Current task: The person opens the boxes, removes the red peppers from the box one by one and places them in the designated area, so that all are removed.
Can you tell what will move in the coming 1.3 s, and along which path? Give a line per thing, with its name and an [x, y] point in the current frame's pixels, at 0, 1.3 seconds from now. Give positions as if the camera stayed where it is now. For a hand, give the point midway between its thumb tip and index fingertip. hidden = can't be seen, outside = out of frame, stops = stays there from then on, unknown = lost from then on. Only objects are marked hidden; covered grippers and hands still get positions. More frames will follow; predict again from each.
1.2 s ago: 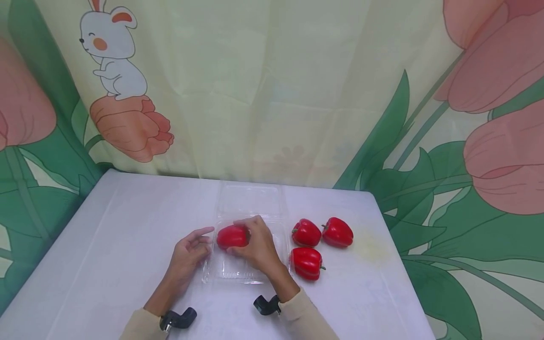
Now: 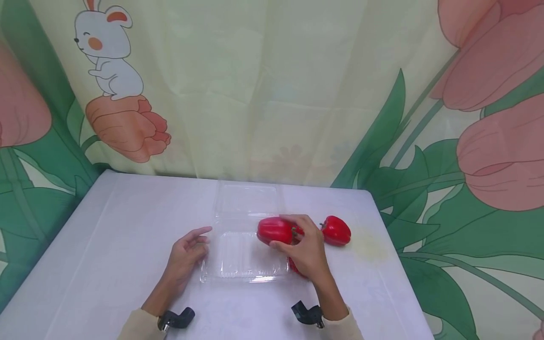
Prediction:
red bell pepper: [275, 230] [344, 256]
right hand: [279, 231] [351, 253]

